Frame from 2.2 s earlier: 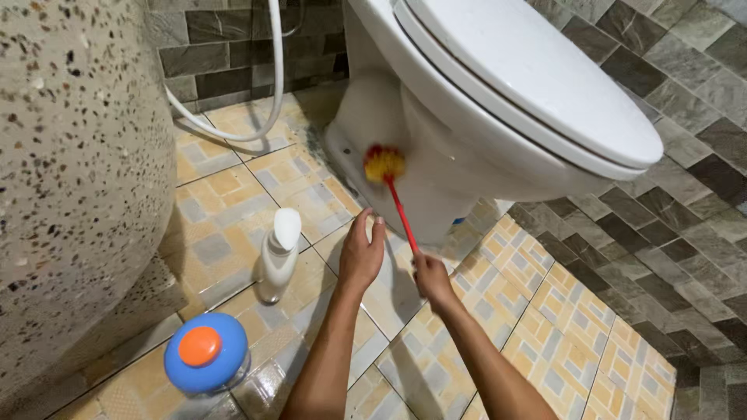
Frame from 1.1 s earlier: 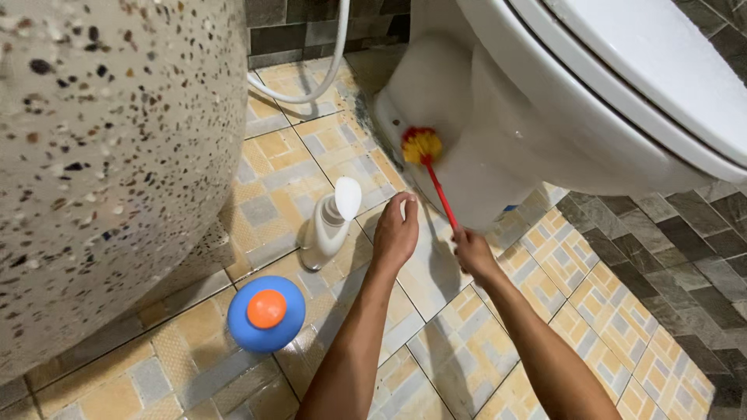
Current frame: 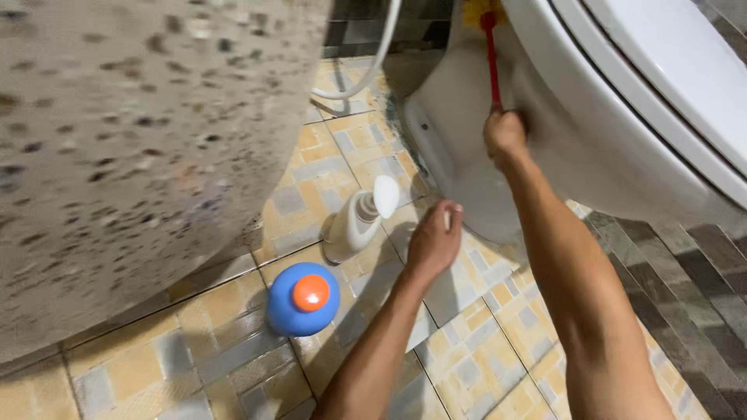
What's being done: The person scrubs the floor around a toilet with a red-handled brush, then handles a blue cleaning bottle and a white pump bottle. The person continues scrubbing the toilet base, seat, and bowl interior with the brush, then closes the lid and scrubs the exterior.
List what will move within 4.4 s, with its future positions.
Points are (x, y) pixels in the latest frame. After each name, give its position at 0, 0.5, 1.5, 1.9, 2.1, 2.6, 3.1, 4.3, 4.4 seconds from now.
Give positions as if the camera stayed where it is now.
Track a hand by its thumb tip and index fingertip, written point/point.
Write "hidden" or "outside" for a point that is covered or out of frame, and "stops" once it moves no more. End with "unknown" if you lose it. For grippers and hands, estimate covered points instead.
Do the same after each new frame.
red-handled toilet brush with red and yellow bristles: (491, 56) (493, 79) (525, 222) (533, 219) (526, 213) (598, 272) (599, 237) (544, 252) (539, 256)
left hand: (459, 207)/(450, 202) (456, 202)/(447, 195) (496, 215)/(481, 202) (519, 226)/(502, 211) (519, 229)/(502, 214) (534, 247)/(517, 233) (529, 247)/(514, 237) (503, 240)/(489, 232) (502, 239)/(487, 232)
right hand: (495, 107)/(491, 120) (490, 142)/(480, 158) (541, 305)/(531, 329) (543, 297)/(531, 318) (536, 292)/(525, 312) (590, 326)/(574, 343) (581, 299)/(557, 319) (540, 304)/(536, 314) (534, 306)/(531, 318)

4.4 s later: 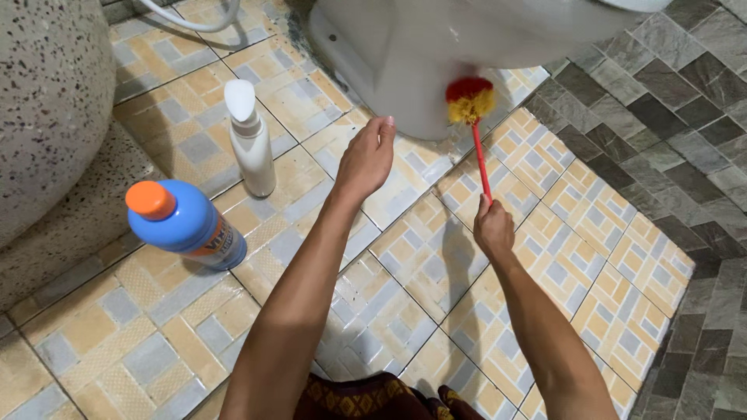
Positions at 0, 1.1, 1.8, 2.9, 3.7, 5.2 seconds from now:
red-handled toilet brush with red and yellow bristles: (479, 145) (426, 166) (466, 170) (472, 155) (441, 153) (371, 81)
left hand: (390, 118)/(387, 121) (377, 123)/(377, 129) (400, 134)/(397, 142) (406, 139)/(404, 149) (401, 136)/(398, 141) (354, 136)/(358, 145)
right hand: (483, 194)/(487, 209) (446, 208)/(452, 222) (471, 211)/(471, 228) (484, 199)/(487, 216) (461, 196)/(466, 211) (390, 122)/(392, 140)

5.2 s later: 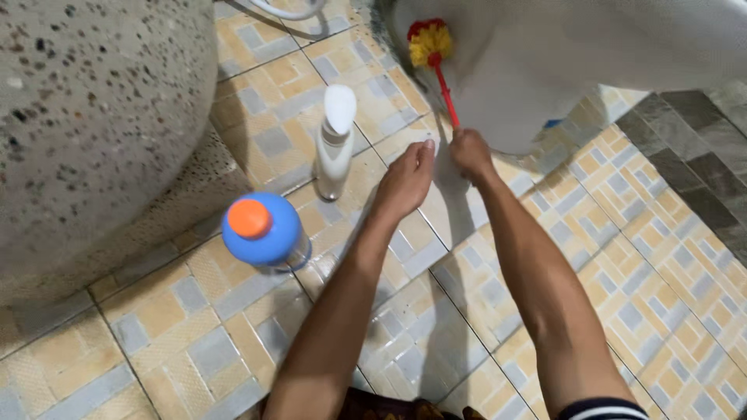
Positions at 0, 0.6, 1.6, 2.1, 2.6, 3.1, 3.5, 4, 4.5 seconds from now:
red-handled toilet brush with red and yellow bristles: (442, 81) (441, 77) (436, 102) (432, 88) (451, 127) (455, 160) (452, 139) (530, 207) (445, 126)
left hand: (429, 144)/(427, 152) (408, 136)/(409, 141) (400, 127)/(400, 133) (404, 122)/(408, 132) (412, 123)/(415, 131) (439, 130)/(438, 141) (431, 132)/(436, 149) (485, 213)/(471, 218) (455, 187)/(445, 194)
right hand: (457, 126)/(455, 145) (457, 124)/(457, 155) (452, 147)/(447, 176) (446, 120)/(438, 141) (464, 163)/(459, 189) (472, 201)/(469, 223) (478, 187)/(478, 184) (554, 269)/(554, 258) (470, 200)/(470, 165)

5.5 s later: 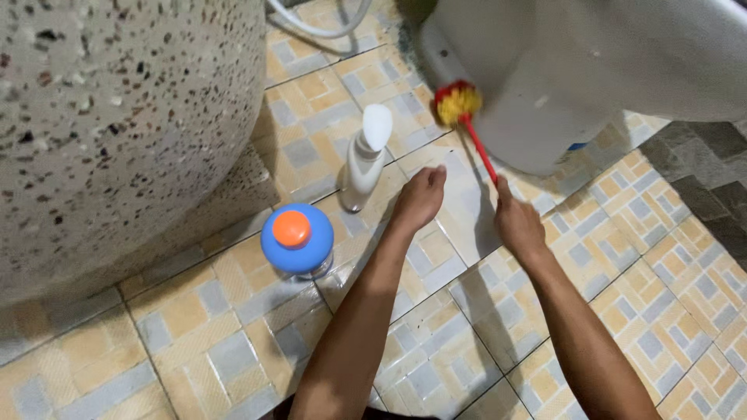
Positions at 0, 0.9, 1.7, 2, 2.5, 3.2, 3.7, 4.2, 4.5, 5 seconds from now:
red-handled toilet brush with red and yellow bristles: (474, 135) (486, 162) (458, 132) (503, 194) (546, 150) (544, 165) (651, 92) (556, 152) (589, 167) (685, 139)
left hand: (443, 170)/(440, 178) (448, 172)/(444, 179) (426, 163)/(425, 167) (434, 170)/(431, 177) (516, 191)/(503, 195) (525, 179)/(512, 183) (553, 179)/(537, 182) (545, 172)/(529, 175) (586, 179)/(567, 179) (591, 180)/(571, 183)
right hand: (499, 200)/(499, 174) (522, 227)/(517, 202) (493, 194)/(488, 172) (533, 260)/(535, 234) (568, 227)/(570, 230) (567, 227)/(569, 237) (637, 193)/(610, 213) (578, 225)/(576, 240) (615, 238)/(611, 255) (662, 225)/(642, 247)

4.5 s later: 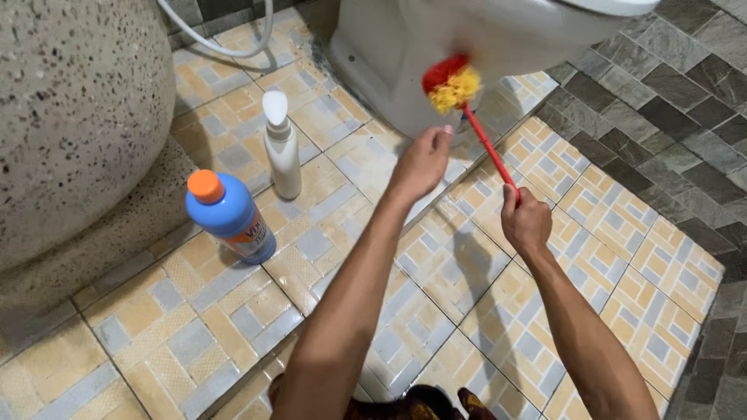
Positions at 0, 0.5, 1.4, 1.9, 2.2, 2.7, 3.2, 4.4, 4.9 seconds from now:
red-handled toilet brush with red and yellow bristles: (477, 128) (530, 88) (517, 85) (478, 138) (525, 106) (489, 132) (516, 119) (550, 90) (471, 147)
left hand: (449, 129)/(447, 136) (454, 130)/(451, 139) (443, 151)/(442, 158) (458, 157)/(456, 164) (455, 148)/(452, 154) (454, 138)/(449, 146) (472, 135)/(465, 144) (457, 140)/(453, 146) (454, 149)/(444, 159)
right hand: (510, 185)/(514, 201) (531, 161)/(526, 185) (518, 148)/(509, 170) (479, 192)/(474, 214) (497, 169)/(482, 193) (460, 188)/(445, 212) (482, 182)/(463, 207) (507, 138)/(480, 161) (450, 188)/(437, 211)

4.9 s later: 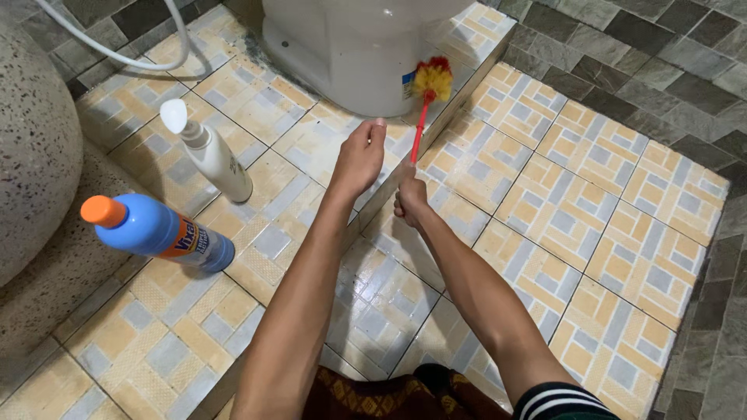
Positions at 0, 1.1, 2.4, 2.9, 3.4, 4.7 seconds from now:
red-handled toilet brush with red and yellow bristles: (424, 114) (490, 36) (471, 57) (388, 96) (475, 72) (493, 63)
left hand: (380, 120)/(380, 132) (389, 114)/(394, 121) (397, 111)/(403, 116) (392, 108)/(395, 122) (402, 108)/(406, 119) (379, 102)/(393, 122)
right hand: (412, 161)/(403, 187) (478, 83)/(461, 116) (431, 135)/(415, 163) (396, 181)/(394, 207) (453, 155)/(441, 188) (467, 148)/(454, 181)

